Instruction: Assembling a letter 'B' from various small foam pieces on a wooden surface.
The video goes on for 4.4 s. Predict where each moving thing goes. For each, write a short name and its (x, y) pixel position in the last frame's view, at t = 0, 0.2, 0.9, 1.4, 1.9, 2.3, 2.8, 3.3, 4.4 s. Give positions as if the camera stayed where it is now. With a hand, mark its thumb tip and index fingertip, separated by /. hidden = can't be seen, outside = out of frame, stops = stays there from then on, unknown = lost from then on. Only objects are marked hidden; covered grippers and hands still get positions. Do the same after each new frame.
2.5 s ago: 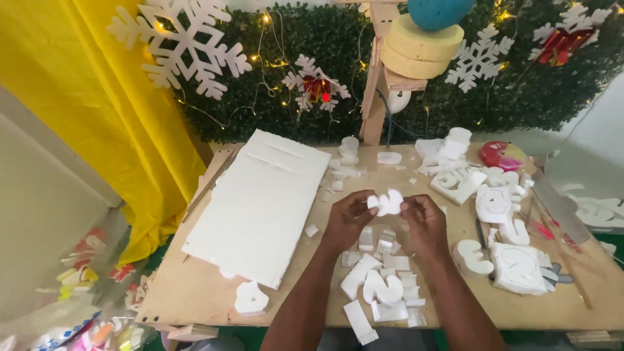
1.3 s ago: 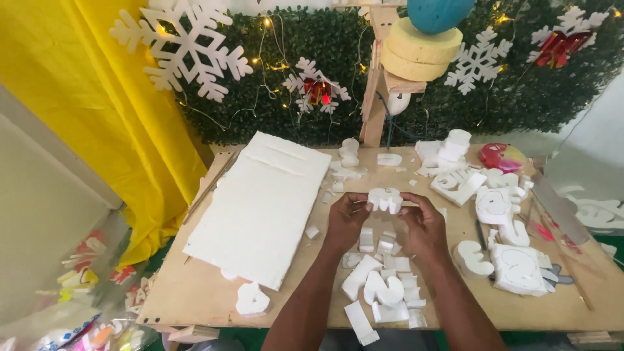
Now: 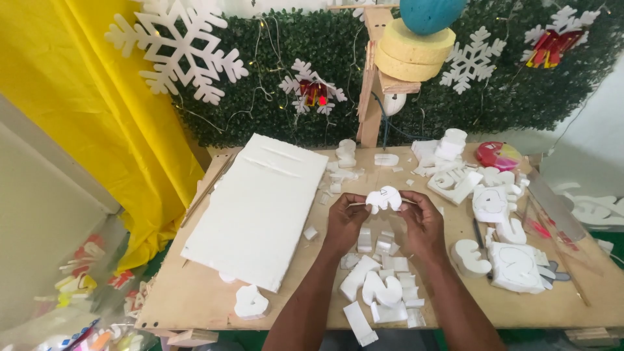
left hand: (371, 207)/(366, 203) (369, 206)/(363, 198) (380, 215)/(372, 202) (379, 213)/(376, 194) (380, 211)/(374, 204) (371, 206)/(368, 195) (368, 203)/(365, 194) (365, 204)/(367, 198) (369, 212)/(369, 198)
right hand: (405, 207)/(403, 194) (400, 209)/(398, 197) (397, 209)/(394, 202) (392, 213)/(393, 203) (394, 210)/(395, 198) (397, 210)/(392, 201) (398, 209)/(397, 197) (402, 212)/(402, 195) (400, 216)/(399, 200)

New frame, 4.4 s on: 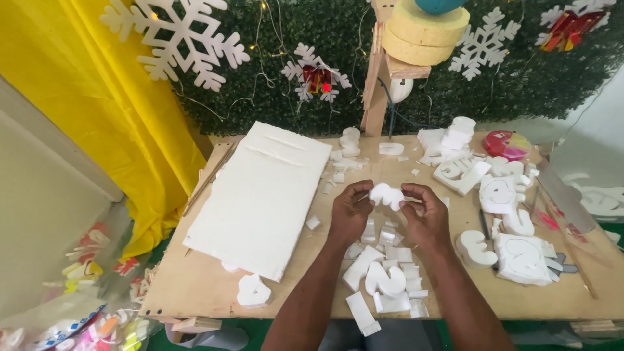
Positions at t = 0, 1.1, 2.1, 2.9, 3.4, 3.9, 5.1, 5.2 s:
left hand: (372, 203)/(372, 188) (362, 190)/(367, 188) (366, 205)/(369, 198) stops
right hand: (403, 207)/(403, 190) (378, 220)/(388, 186) (383, 214)/(398, 195) (382, 219)/(393, 194) (385, 218)/(394, 195) (384, 216)/(396, 194) (384, 211)/(398, 191) (384, 211)/(398, 191)

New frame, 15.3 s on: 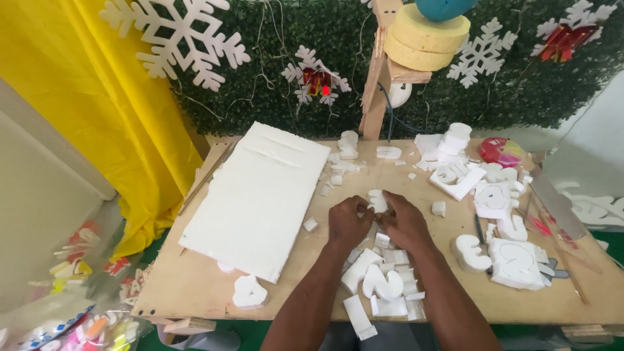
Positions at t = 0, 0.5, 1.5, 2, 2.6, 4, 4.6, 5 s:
white foam letter B piece: (377, 201) (383, 202) (392, 194) (389, 195) (382, 204) (387, 202) stops
left hand: (369, 210)/(367, 207) (373, 209)/(371, 206) (382, 211)/(377, 204) (358, 190)/(366, 194) (365, 191)/(366, 188) (373, 197)/(372, 192) (374, 199)/(371, 197) (375, 202)/(371, 199)
right hand: (378, 215)/(384, 194) (380, 223)/(393, 197) (399, 203)/(404, 182) (395, 208)/(403, 183) (401, 204)/(396, 188) (398, 201)/(397, 191) (403, 202)/(403, 191) (401, 201)/(395, 192)

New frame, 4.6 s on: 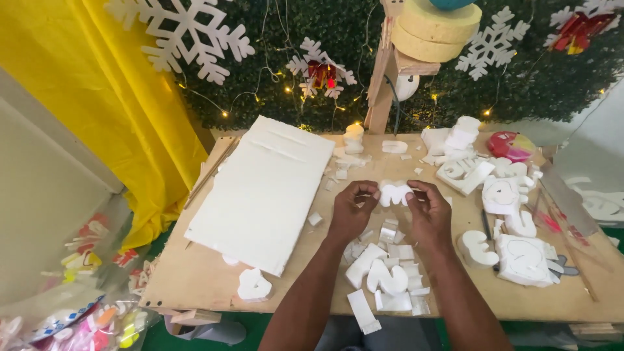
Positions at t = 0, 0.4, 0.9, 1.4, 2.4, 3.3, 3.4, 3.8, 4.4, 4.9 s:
white foam letter B piece: (394, 193) (392, 198) (393, 199) (384, 184) (394, 191) (394, 190) (395, 190) (397, 192) (394, 199) (395, 202)
thin wooden toothpick: (368, 196) (365, 197) (367, 199) (358, 186) (361, 197) hidden hidden hidden hidden hidden
left hand: (379, 194)/(376, 192) (380, 197)/(376, 194) (384, 201)/(381, 193) (368, 186)/(366, 182) (373, 193)/(375, 190) (386, 200)/(380, 182) (385, 200)/(378, 185) (371, 191)/(371, 191) (363, 191)/(365, 188) (363, 196)/(367, 190)
right hand: (409, 197)/(408, 186) (406, 196)/(401, 187) (408, 197)/(404, 192) (423, 188)/(413, 200) (406, 200)/(409, 183) (405, 200)/(408, 183) (404, 201)/(408, 182) (410, 199)/(411, 183) (408, 201)/(408, 188) (397, 207)/(406, 191)

